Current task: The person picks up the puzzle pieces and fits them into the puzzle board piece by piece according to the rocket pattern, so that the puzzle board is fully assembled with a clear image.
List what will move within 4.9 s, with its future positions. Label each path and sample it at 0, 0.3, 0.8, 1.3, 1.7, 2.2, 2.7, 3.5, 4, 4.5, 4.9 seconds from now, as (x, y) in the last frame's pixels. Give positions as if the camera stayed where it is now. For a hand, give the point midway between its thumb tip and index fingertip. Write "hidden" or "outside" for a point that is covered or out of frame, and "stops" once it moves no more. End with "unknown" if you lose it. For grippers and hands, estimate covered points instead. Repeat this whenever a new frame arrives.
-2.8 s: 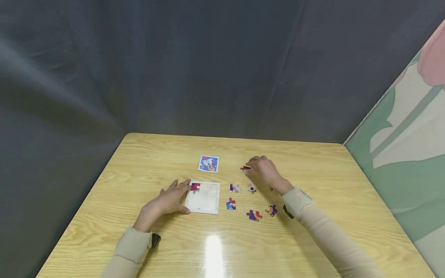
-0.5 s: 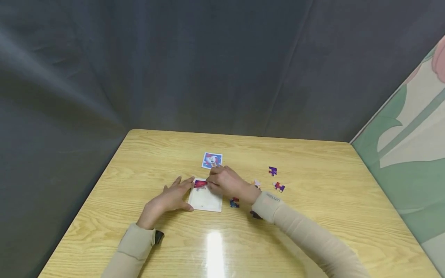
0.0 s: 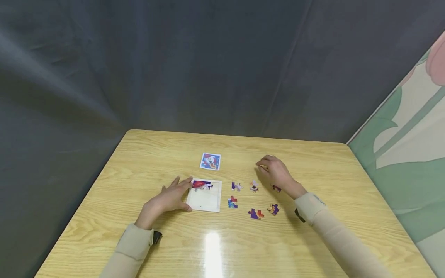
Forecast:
dark purple corner puzzle piece: hidden (271, 172) (271, 172) (271, 172) (271, 172) (271, 173) (271, 173) (241, 181) (219, 186) (216, 187) (215, 184)
right hand: (261, 167) (271, 174) (272, 173) (272, 173) (272, 173) (272, 173) (272, 174) (242, 183) (220, 189) (218, 189) (223, 185)

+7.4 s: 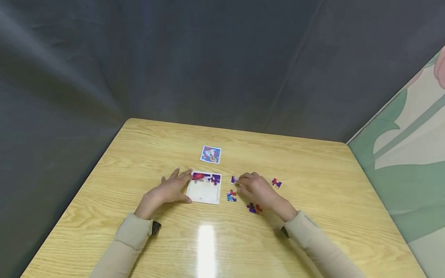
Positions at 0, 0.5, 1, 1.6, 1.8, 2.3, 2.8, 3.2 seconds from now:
purple and white edge puzzle piece: (234, 180) (234, 180) (234, 180) (234, 180) (234, 180) (234, 179) (234, 179) (208, 181)
right hand: (241, 188) (219, 189) (220, 187) (236, 173) (250, 176) (240, 184) (239, 183) (218, 186)

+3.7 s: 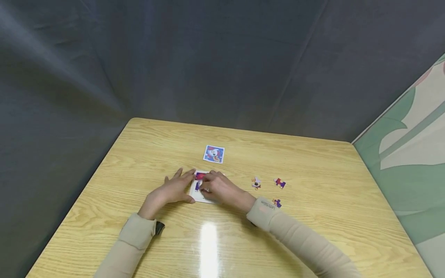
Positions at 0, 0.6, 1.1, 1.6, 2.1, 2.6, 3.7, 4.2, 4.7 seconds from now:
right hand: (206, 192) (204, 192) (204, 190) (205, 187) (204, 188) (225, 181) (247, 182) stops

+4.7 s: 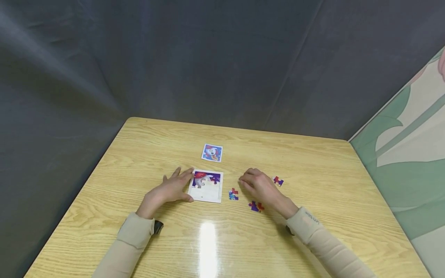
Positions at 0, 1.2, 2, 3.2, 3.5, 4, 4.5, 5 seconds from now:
right hand: (244, 183) (244, 183) (244, 184) (239, 191) (235, 197) (250, 185) (257, 186) (259, 185)

